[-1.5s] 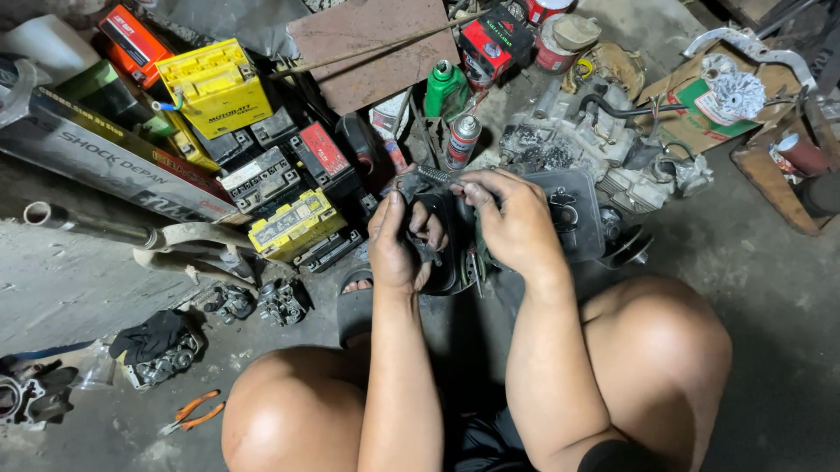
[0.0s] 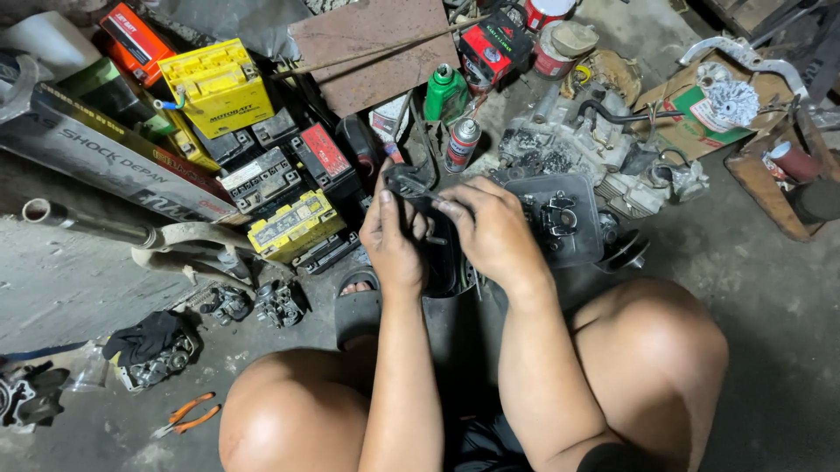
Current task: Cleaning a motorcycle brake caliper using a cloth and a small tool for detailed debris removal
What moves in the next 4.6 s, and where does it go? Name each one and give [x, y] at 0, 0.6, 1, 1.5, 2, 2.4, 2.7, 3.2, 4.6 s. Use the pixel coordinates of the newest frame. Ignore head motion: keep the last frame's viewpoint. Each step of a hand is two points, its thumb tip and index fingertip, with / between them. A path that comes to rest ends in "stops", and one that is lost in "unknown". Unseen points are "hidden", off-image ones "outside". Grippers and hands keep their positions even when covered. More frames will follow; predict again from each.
curved metal caliper bracket: [406, 194] [405, 196] [404, 199] [372, 221] [371, 223] [370, 224] [370, 224] [376, 222] [414, 184]
small wire brush with dark handle: [438, 199] [436, 198] [438, 196] [459, 213] [464, 223] stops
left hand: [383, 191]/[381, 160] [383, 189]/[392, 162] [376, 190]/[389, 163] [329, 200]/[361, 191] [333, 199]/[355, 177] [335, 197]/[364, 193] [335, 201]/[362, 200] [347, 197]/[359, 180] [399, 179]/[409, 196]
right hand: [446, 204]/[439, 199] [448, 204]/[439, 200] [451, 202]/[439, 200] [443, 247]/[444, 241] [425, 249]/[421, 244] [407, 249]/[421, 244] [417, 240]/[425, 246] [435, 231]/[437, 222] [456, 203]/[451, 202]

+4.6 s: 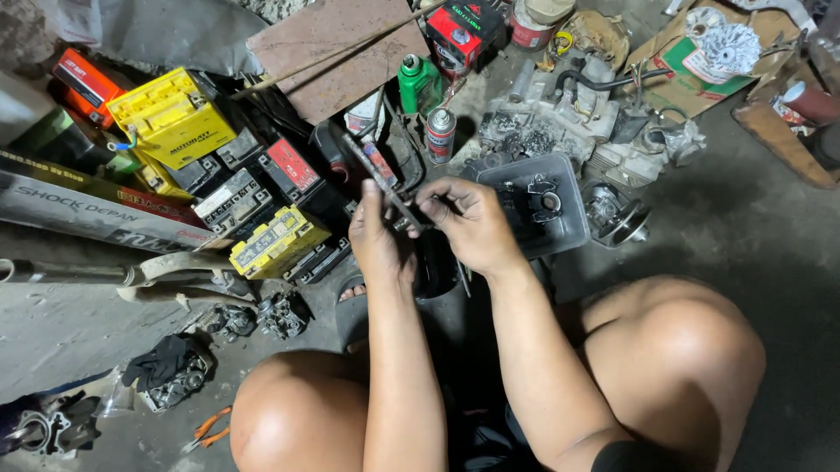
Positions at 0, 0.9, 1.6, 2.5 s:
curved metal caliper bracket: [382, 185] [355, 177] [342, 183] [349, 181]
thin metal pick tool: [425, 227] [402, 203] hidden hidden
left hand: [365, 182]/[380, 197] [353, 190]/[353, 166] [334, 197]/[335, 169] [343, 202]/[349, 172]
right hand: [421, 201]/[416, 200] [393, 217]/[389, 191] [465, 225]/[466, 214] [473, 220]/[470, 219]

